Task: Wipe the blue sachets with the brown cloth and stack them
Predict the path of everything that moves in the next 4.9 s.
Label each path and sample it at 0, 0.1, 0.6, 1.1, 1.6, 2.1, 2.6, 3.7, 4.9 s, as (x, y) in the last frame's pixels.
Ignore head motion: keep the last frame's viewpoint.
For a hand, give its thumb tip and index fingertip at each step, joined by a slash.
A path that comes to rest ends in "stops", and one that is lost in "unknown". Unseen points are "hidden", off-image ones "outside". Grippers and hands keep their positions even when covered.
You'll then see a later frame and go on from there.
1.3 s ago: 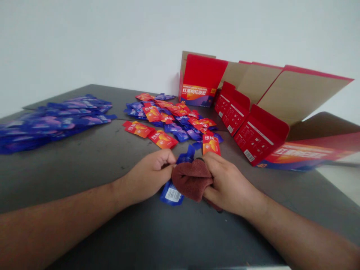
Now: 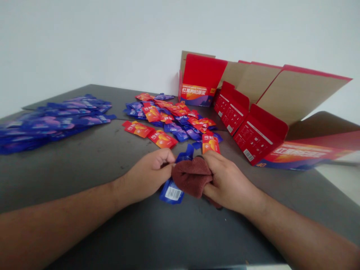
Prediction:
brown cloth: (192, 176) (190, 184) (189, 186) (191, 179) (189, 187) (191, 178) (189, 187) (189, 185) (191, 178)

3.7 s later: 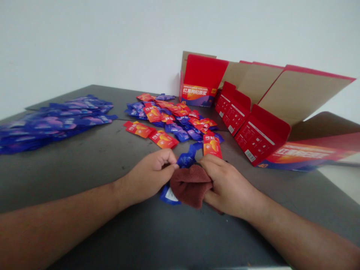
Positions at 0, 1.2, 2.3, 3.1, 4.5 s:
brown cloth: (191, 185) (193, 178) (191, 183) (189, 192) (190, 188)

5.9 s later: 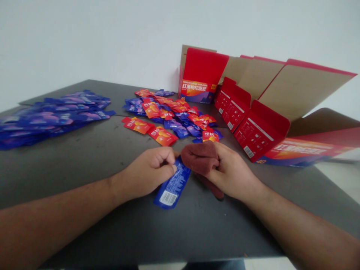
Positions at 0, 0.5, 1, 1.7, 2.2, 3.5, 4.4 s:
brown cloth: (200, 159) (195, 171) (200, 158) (198, 162) (194, 170) (193, 171) (193, 174)
right hand: (204, 168)/(199, 159) (201, 173)/(198, 166) (203, 167)/(195, 156) (201, 171)/(201, 165) (201, 176)/(202, 171) stops

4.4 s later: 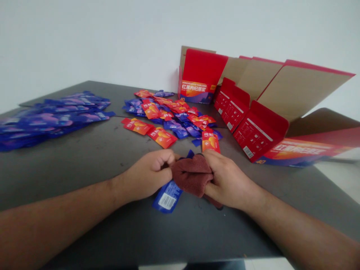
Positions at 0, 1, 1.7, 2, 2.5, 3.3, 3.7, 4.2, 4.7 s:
brown cloth: (192, 175) (193, 170) (193, 169) (194, 168) (192, 174) (194, 169) (191, 175) (193, 167) (192, 170)

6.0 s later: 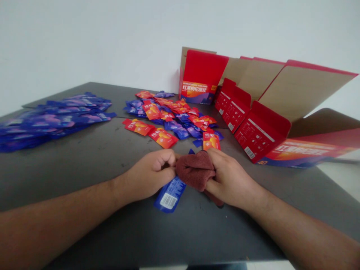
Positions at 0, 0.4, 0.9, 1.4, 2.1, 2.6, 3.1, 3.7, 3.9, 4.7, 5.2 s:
blue sachet: (175, 184) (174, 186) (176, 184) (173, 187) (176, 184) (172, 187) (179, 170) (179, 170) (180, 164) stops
brown cloth: (195, 170) (194, 175) (195, 168) (193, 177) (195, 169) (192, 179) (186, 195) (184, 202) (188, 186) (186, 195) (186, 194)
left hand: (179, 170)/(172, 173) (179, 169)/(172, 172) (179, 170)/(172, 173) (179, 169)/(172, 174) (179, 169)/(172, 173) (178, 162)/(173, 169) (178, 161)/(173, 167) (177, 160)/(172, 166) (177, 159)/(171, 166) (174, 156)/(169, 163) (174, 156)/(169, 163)
right hand: (203, 177)/(204, 174) (202, 178)/(204, 174) (202, 176)/(203, 173) (202, 178)/(203, 175) (202, 177)/(204, 173) (201, 182)/(200, 177) (195, 189)/(191, 183) (191, 193)/(187, 185) (195, 188)/(191, 180) (193, 191)/(189, 185) (194, 189)/(189, 182)

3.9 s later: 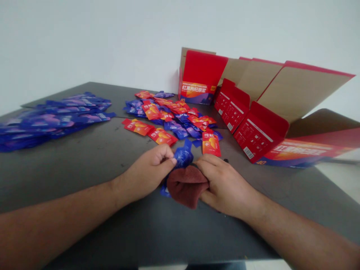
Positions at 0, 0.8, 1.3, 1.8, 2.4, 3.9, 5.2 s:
brown cloth: (187, 185) (185, 195) (185, 194) (186, 190) (188, 184) (186, 192) (187, 184)

